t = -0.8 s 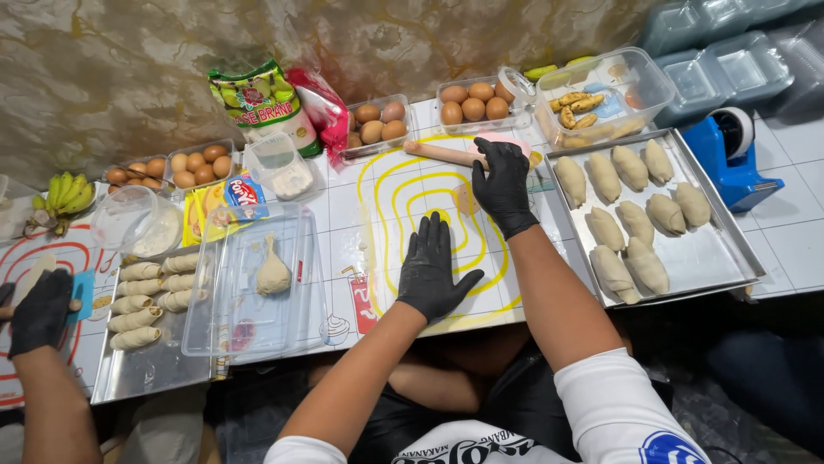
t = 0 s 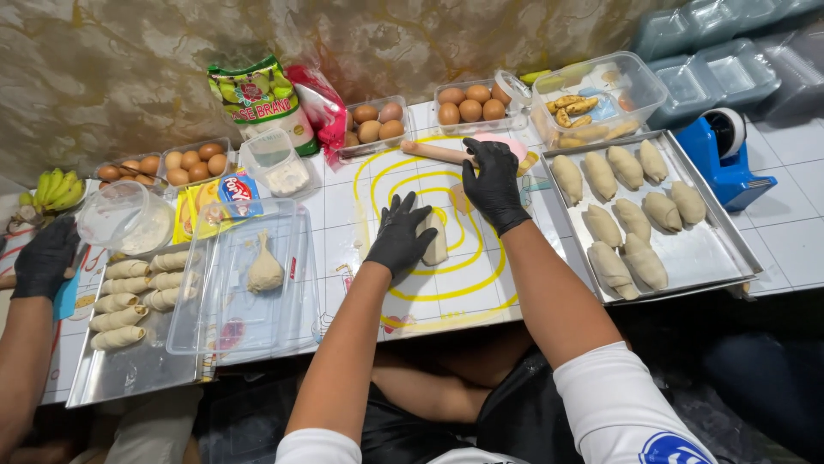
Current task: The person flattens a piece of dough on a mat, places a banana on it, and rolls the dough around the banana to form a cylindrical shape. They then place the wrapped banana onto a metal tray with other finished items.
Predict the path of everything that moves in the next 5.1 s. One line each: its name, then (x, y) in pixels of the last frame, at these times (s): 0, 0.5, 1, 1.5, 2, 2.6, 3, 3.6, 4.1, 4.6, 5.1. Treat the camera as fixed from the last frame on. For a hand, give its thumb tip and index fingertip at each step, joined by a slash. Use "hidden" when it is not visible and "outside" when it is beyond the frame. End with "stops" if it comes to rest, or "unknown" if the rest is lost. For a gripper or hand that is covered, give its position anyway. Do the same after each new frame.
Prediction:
flattened piece of dough: (434, 240) (432, 236) (419, 216) (426, 189) (421, 187) stops
left hand: (436, 231)/(429, 208) (438, 210)/(435, 201) (420, 186)/(412, 175) (428, 190)/(428, 185) (416, 176)/(422, 176) (426, 177)/(422, 170) (417, 174)/(416, 171) (423, 184)/(418, 176) (416, 182)/(414, 171) (420, 187)/(413, 173) (425, 184)/(420, 174)
right hand: (467, 163)/(465, 141) (445, 170)/(441, 149) (407, 213)/(407, 200) (419, 180)/(420, 154) (422, 188)/(407, 177) (406, 181)/(408, 168) (417, 178)/(416, 167) (413, 182)/(408, 163) (413, 189)/(409, 166) (427, 180)/(421, 153) (425, 178)/(423, 163)

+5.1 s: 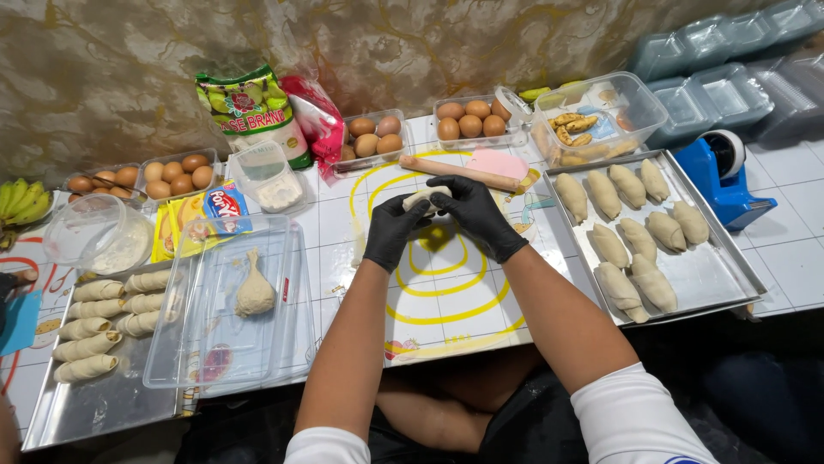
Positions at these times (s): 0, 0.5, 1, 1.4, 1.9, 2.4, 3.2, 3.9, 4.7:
flattened piece of dough: (426, 201) (431, 207) (426, 203) (429, 202) (436, 222) (434, 218) (432, 217) (439, 214) (427, 205)
left hand: (430, 203)/(424, 193) (427, 200)/(424, 197) (437, 203)/(426, 198) (429, 208)/(423, 208) (436, 213)/(428, 212) (436, 210)/(434, 208) (444, 216)/(433, 204) (444, 211)/(441, 211) (429, 197)/(427, 192)
right hand: (431, 198)/(429, 182) (429, 198)/(429, 190) (430, 194)/(431, 191) (422, 199)/(420, 194) (424, 197)/(423, 200) (434, 190)/(435, 165) (425, 202)/(425, 188) (432, 194)/(433, 184) (443, 203)/(423, 188)

